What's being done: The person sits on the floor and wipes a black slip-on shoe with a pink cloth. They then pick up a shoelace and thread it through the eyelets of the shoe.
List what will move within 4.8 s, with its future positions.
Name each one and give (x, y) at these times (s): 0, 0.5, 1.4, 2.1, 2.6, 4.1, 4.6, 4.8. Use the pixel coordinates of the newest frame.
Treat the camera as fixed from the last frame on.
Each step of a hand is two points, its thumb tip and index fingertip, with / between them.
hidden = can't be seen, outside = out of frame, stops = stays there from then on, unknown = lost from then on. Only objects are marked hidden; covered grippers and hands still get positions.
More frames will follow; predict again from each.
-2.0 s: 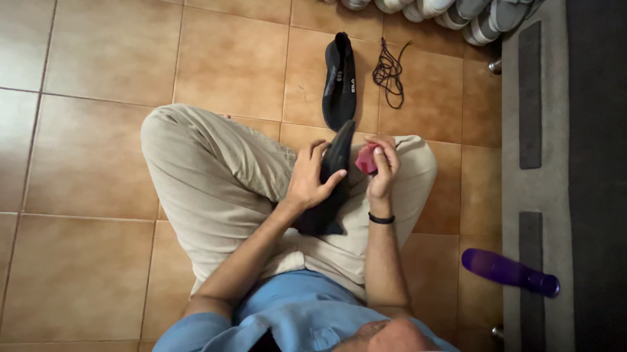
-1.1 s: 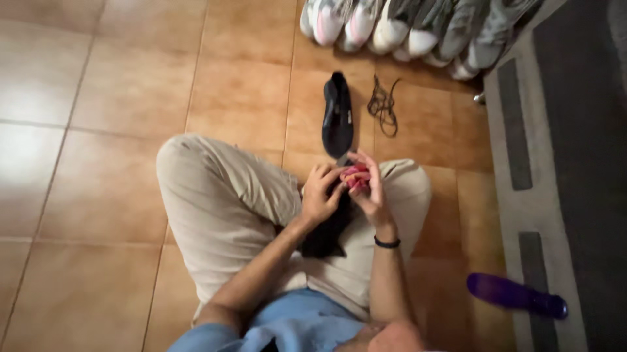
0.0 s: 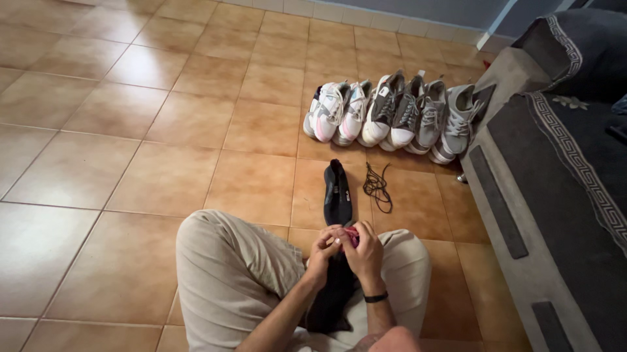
black slip-on shoe: (335, 284) (345, 280) (341, 295) (341, 296) (345, 299) (342, 295) (344, 280) (339, 282)
pink cloth: (351, 236) (371, 252) (346, 246) hidden hidden hidden (363, 255) (364, 254)
left hand: (339, 239)/(342, 231) (358, 269)/(344, 238) (356, 276)/(347, 243) (351, 282)/(345, 251) (352, 286)/(344, 253) (355, 285)/(350, 252) (353, 326)/(334, 272) (334, 332)/(334, 278)
right hand: (339, 229)/(350, 233) (381, 235)/(378, 241) (342, 239)/(344, 240) (332, 240)/(334, 241) (329, 236)/(332, 235) (331, 272)/(331, 268) (367, 239)/(376, 243) (369, 241)/(379, 244)

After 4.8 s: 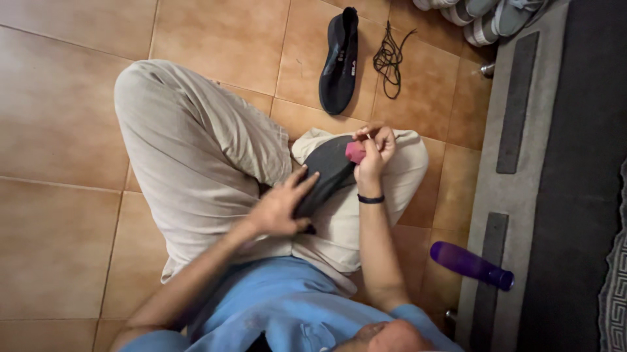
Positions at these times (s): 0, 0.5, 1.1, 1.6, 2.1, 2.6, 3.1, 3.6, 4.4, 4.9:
black slip-on shoe: (322, 178) (292, 183) (292, 186) (299, 186) (307, 181) (312, 180) (305, 179) (304, 177) (316, 163) (320, 159)
pink cloth: (356, 151) (339, 157) (333, 163) (347, 153) (356, 149) (362, 142) (326, 155) (312, 163) hidden hidden
left hand: (307, 226)/(317, 173) (271, 204)/(279, 177) (276, 200)/(281, 177) (282, 197)/(279, 179) (285, 197)/(280, 177) (285, 203)/(281, 183) (286, 200)/(280, 179) (288, 205)/(277, 164) (276, 189)/(279, 176) (280, 186)/(274, 159)
right hand: (365, 137)/(377, 144) (350, 149)/(350, 148) (337, 156)/(333, 162) (354, 147)/(352, 154) (363, 139)/(358, 149) (367, 135)/(363, 141) (334, 148)/(332, 150) (318, 156)/(319, 161) (295, 162)/(292, 167) (291, 161)/(292, 168)

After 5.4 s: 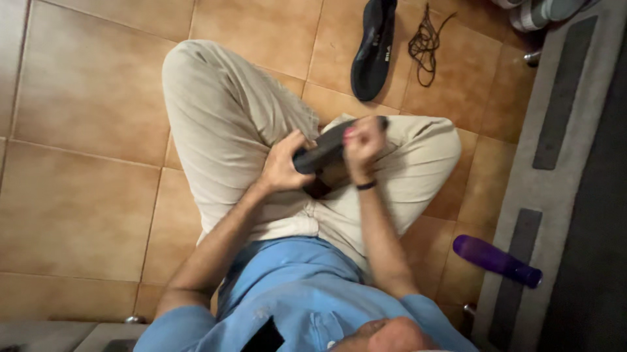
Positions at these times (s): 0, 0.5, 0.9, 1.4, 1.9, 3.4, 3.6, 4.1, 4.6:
black slip-on shoe: (335, 149) (335, 152) (341, 138) (342, 137) (343, 139) (336, 132) (336, 127) stops
pink cloth: (349, 137) (351, 139) (313, 151) (319, 148) (324, 148) (353, 145) hidden hidden hidden
left hand: (313, 170)/(309, 148) (315, 172)/(308, 150) (315, 164)/(305, 143) (322, 162)/(311, 143) (322, 166)/(311, 144) (349, 172)/(356, 130) (345, 164)/(354, 127) (345, 159)/(346, 122) (337, 136)/(341, 113)
right hand: (359, 130)/(361, 138) (365, 123)/(365, 133) (327, 150)/(326, 156) (329, 147)/(330, 158) (337, 146)/(338, 155) (365, 133)/(364, 143) (360, 138)/(358, 150) (352, 140)/(348, 156) (316, 159)/(315, 162)

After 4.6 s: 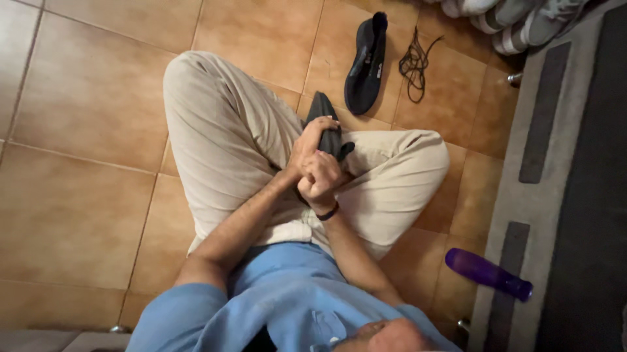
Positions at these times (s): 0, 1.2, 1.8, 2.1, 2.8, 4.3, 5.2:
black slip-on shoe: (327, 135) (316, 124) (315, 130) (313, 128) (314, 144) (308, 154) (322, 154)
pink cloth: hidden (322, 142) (310, 162) (313, 156) (290, 164) (334, 123) (346, 120)
left hand: (329, 144)/(332, 122) (319, 157)/(311, 143) (321, 155)/(305, 148) (320, 157)/(306, 146) (303, 175)/(284, 167) (303, 183)/(291, 179) (316, 192)/(294, 142)
right hand: (309, 165)/(308, 168) (337, 134)/(338, 144) (320, 155)/(322, 165) (329, 147)/(330, 159) (296, 171)/(295, 174) (346, 116)/(341, 124) (360, 112)/(358, 119)

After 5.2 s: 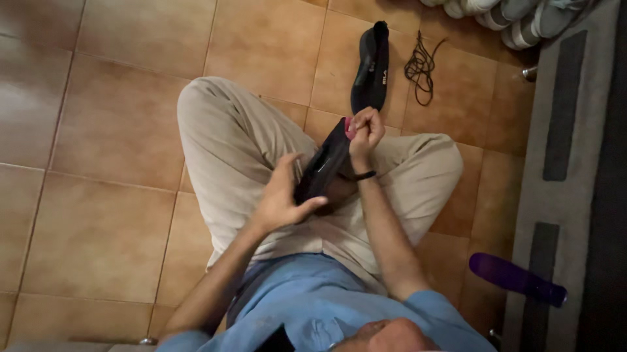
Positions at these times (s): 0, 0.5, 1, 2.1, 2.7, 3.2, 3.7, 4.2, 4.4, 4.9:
black slip-on shoe: (324, 164) (322, 171) (321, 175) stops
pink cloth: (349, 127) (348, 128) (346, 130) (342, 125) (353, 140) (341, 134) (344, 137) (353, 132) (356, 131) (363, 128)
left hand: (321, 202)/(296, 154) (327, 181)/(335, 140) (327, 191)/(335, 145) (321, 195)/(331, 149) (324, 192)/(332, 147) stops
right hand: (362, 119)/(361, 126) (326, 180)/(325, 181) (360, 122)/(356, 132) (354, 112)/(353, 115) (366, 131)/(368, 136) (352, 126)/(347, 119) (351, 124)/(346, 130) (369, 116)/(359, 129) (371, 115)/(361, 127) (379, 112)/(369, 118)

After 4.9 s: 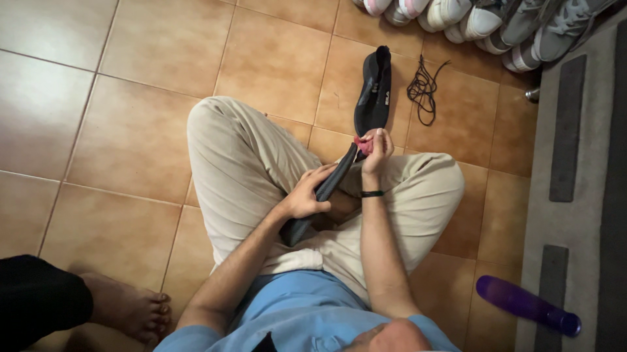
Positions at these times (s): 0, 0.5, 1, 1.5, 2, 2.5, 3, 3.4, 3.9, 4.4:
right hand: (380, 131)/(371, 137) (378, 130)/(368, 137) (366, 127)/(360, 136) stops

